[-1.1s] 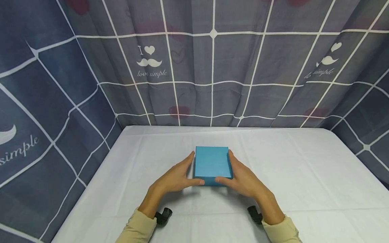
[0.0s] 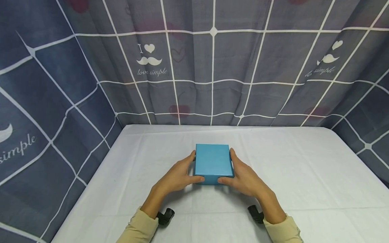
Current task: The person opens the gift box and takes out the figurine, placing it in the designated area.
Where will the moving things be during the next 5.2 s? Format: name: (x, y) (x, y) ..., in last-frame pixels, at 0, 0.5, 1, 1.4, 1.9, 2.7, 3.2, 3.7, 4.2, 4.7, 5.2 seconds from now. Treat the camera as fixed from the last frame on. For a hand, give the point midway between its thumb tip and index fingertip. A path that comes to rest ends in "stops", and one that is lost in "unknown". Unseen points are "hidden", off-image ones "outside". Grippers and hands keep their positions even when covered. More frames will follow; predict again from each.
blue square gift box lid: (213, 161) (214, 159) (210, 156) (205, 157) (201, 160) (201, 164) (201, 166) (198, 170) (196, 171) (193, 172) (188, 171)
right hand: (224, 164) (224, 162) (221, 158) (215, 159) (212, 162) (209, 163) (205, 164) (201, 167) (201, 165) (198, 167) (194, 171)

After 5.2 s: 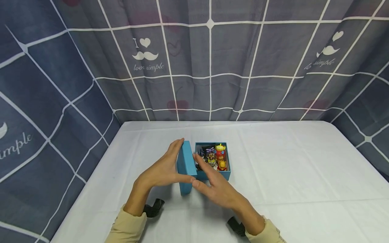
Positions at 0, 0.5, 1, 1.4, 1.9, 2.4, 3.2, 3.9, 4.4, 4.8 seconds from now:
blue square gift box lid: (187, 167) (181, 167) (176, 168) (171, 168) (166, 170) (162, 172) (161, 167) stops
left hand: (187, 158) (182, 157) (174, 161) (162, 164) (155, 165) (149, 167) (150, 160) (150, 160) unknown
right hand: (192, 167) (188, 169) (183, 172) (175, 181) (174, 179) (170, 178) (167, 172) stops

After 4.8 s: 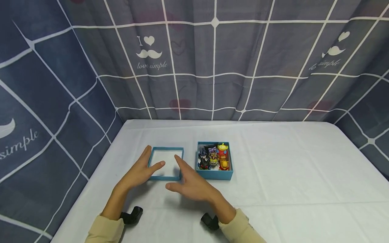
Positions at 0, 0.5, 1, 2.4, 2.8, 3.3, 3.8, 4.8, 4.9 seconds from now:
left hand: (154, 154) (179, 143) (190, 153) (198, 159) unknown
right hand: (168, 170) (191, 159) (211, 148) (223, 147) (223, 146) (218, 150) (222, 152) (217, 153) (218, 152)

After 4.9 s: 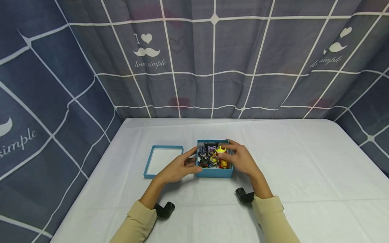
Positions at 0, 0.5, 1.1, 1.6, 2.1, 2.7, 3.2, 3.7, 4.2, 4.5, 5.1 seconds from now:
red figurine with yellow-green head: (222, 153) (223, 149) (225, 146) (231, 145) (237, 146) (241, 148) (240, 150) stops
right hand: (218, 151) (221, 145) (223, 142) (229, 141) (235, 143) (239, 145) (238, 147) stops

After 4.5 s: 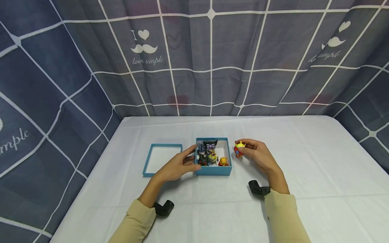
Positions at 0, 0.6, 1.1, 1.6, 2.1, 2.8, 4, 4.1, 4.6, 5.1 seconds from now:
right hand: (237, 146) (237, 147) (237, 147) (238, 144) (241, 136) (218, 143) (211, 141) (211, 141) stops

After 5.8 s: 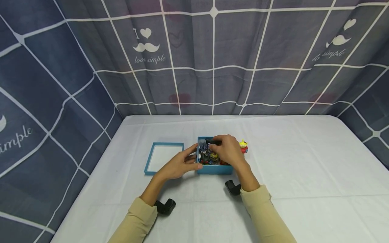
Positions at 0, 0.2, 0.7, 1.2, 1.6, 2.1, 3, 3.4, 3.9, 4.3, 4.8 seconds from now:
black and purple figurine with pointed ears: (213, 144) (213, 144) (212, 144) (211, 145) (212, 145) (213, 142) (215, 140) (215, 139) (222, 136) (226, 135) (237, 134)
right hand: (209, 143) (209, 144) (208, 144) (207, 145) (207, 145) (207, 143) (209, 140) (209, 138) (215, 136) (220, 136) (231, 134)

